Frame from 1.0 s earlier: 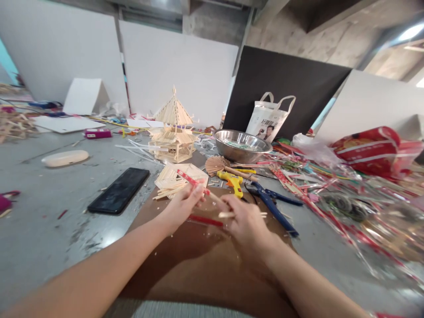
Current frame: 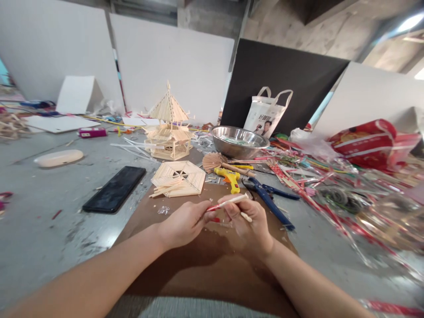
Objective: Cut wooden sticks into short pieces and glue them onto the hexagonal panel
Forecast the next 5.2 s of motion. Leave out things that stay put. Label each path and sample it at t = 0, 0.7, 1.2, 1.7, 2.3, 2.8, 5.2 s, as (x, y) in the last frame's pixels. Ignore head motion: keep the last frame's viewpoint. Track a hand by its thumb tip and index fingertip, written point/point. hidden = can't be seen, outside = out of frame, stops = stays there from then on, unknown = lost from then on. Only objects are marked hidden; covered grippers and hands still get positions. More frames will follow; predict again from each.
bunch of long wooden chopsticks: (242, 211) (260, 196) (277, 183) (221, 198) (209, 199) stops
red and clear chopstick wrapper: (219, 206) (219, 202) (204, 182) (204, 191) (204, 201) (209, 190) hidden
left hand: (216, 212)/(214, 219) (210, 207)/(204, 214) (189, 182)/(183, 191) (179, 171)/(179, 173) (199, 207)/(195, 202) (193, 193)/(193, 188) (199, 199)/(201, 202)
right hand: (225, 206)/(218, 206) (270, 181)/(249, 186) (308, 168)/(291, 172) (240, 181)/(238, 187) (229, 193)/(222, 196) (229, 193)/(226, 185) unknown

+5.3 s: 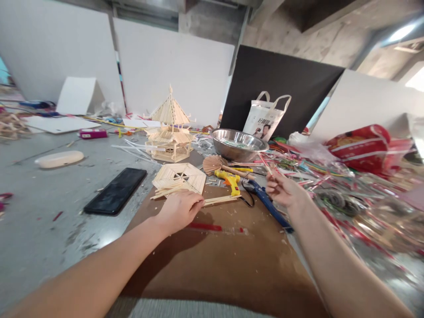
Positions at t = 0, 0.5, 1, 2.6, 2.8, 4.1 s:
red and clear chopstick wrapper: (270, 172) (198, 182) (226, 199) (237, 227) hidden hidden
single long wooden chopstick: hidden hidden hidden (282, 195) (285, 187) (218, 214)
single long wooden chopstick: hidden hidden hidden (282, 197) (285, 189) (218, 217)
left hand: (203, 202)/(204, 204) (211, 198)/(216, 196) (218, 209)/(216, 220) (225, 242)/(221, 249) unknown
right hand: (270, 172)/(269, 176) (209, 223)/(210, 223) (251, 183)/(239, 185) (309, 176)/(304, 179) (298, 177)/(297, 180) (238, 192)/(239, 192)

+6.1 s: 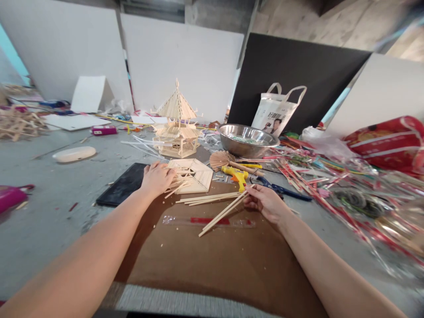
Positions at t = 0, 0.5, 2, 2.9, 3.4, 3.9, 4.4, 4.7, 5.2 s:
left hand: (175, 169)/(174, 174) (177, 167)/(176, 178) (182, 181)/(180, 179) (182, 175)/(176, 177) (181, 196)/(178, 199) (180, 183)/(178, 187) (180, 177)/(185, 175) (178, 176)/(183, 170) (185, 177)/(184, 164)

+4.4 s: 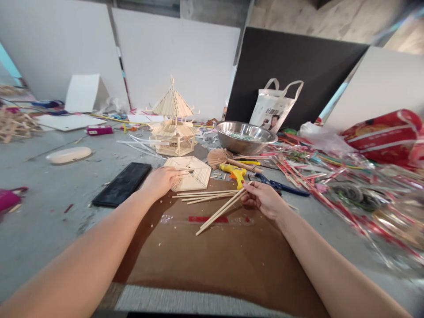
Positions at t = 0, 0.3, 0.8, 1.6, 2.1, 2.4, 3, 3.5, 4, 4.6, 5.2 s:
single long wooden chopstick: (223, 208) (220, 208) (218, 210) (217, 211) (217, 210) (217, 203) (237, 198) (231, 202) (240, 189) (245, 188) (235, 183)
single long wooden chopstick: (222, 212) (218, 213) (217, 214) (217, 215) (216, 214) (216, 213) (216, 218) (216, 223) stops
left hand: (177, 176)/(182, 174) (175, 174)/(180, 169) (182, 176)/(181, 162) (155, 183)/(158, 183) (172, 171)/(173, 172) (185, 172)/(186, 171) (215, 209)/(210, 214) (181, 181)/(182, 181) (196, 178)/(194, 178) (217, 205)/(220, 206) (221, 211)/(226, 212)
right hand: (244, 186)/(245, 187) (243, 187)/(244, 187) (240, 189)/(242, 189) (240, 190)/(241, 190) (241, 189)/(242, 190) (242, 186)/(244, 188) (233, 203)/(229, 199) (233, 196)/(231, 199) (241, 186)/(238, 188) (230, 198)/(225, 197) (225, 200)/(219, 200)

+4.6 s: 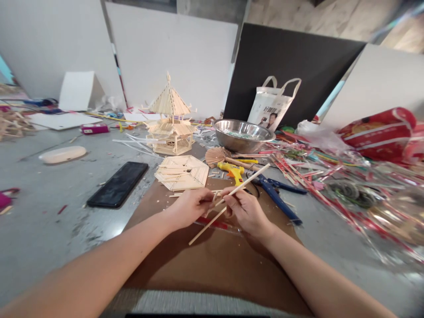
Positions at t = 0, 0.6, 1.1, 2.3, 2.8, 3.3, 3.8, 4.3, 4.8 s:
single long wooden chopstick: (241, 186) (232, 181) (229, 180) (244, 186) (245, 186) (244, 183) (242, 180) (227, 177) (225, 179)
left hand: (213, 204)/(216, 205) (217, 210)/(222, 211) (216, 210)/(220, 212) (175, 176)/(177, 177) (177, 180)/(174, 183) (201, 192)/(199, 196) (216, 210)/(216, 214) (222, 208)/(220, 212) (220, 214)/(216, 220)
right hand: (226, 196)/(221, 196) (221, 198)/(215, 199) (218, 203)/(210, 201) (220, 201)/(216, 199) (222, 200)/(219, 199) (222, 198)/(218, 196) (220, 203)/(216, 204) (217, 202)/(213, 204) (216, 204)/(210, 205)

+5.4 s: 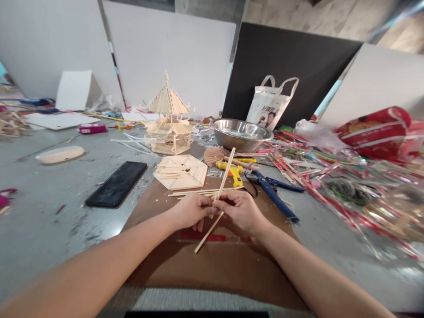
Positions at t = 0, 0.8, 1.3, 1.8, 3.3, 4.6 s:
single long wooden chopstick: (225, 178) (215, 163) (167, 136) (154, 128) (215, 156) (235, 167)
blue ratchet cutter: (269, 189) (264, 180) (270, 182) (283, 166) (252, 177) (224, 192)
left hand: (218, 211)/(215, 217) (210, 194)/(208, 201) (180, 164)/(183, 169) (172, 159)/(175, 162) (204, 190)/(203, 200) (194, 189)/(199, 187)
right hand: (215, 202)/(210, 206) (248, 180)/(248, 176) (271, 189)/(278, 192) (268, 168)/(278, 170) (241, 195)/(231, 182) (229, 204)/(225, 185)

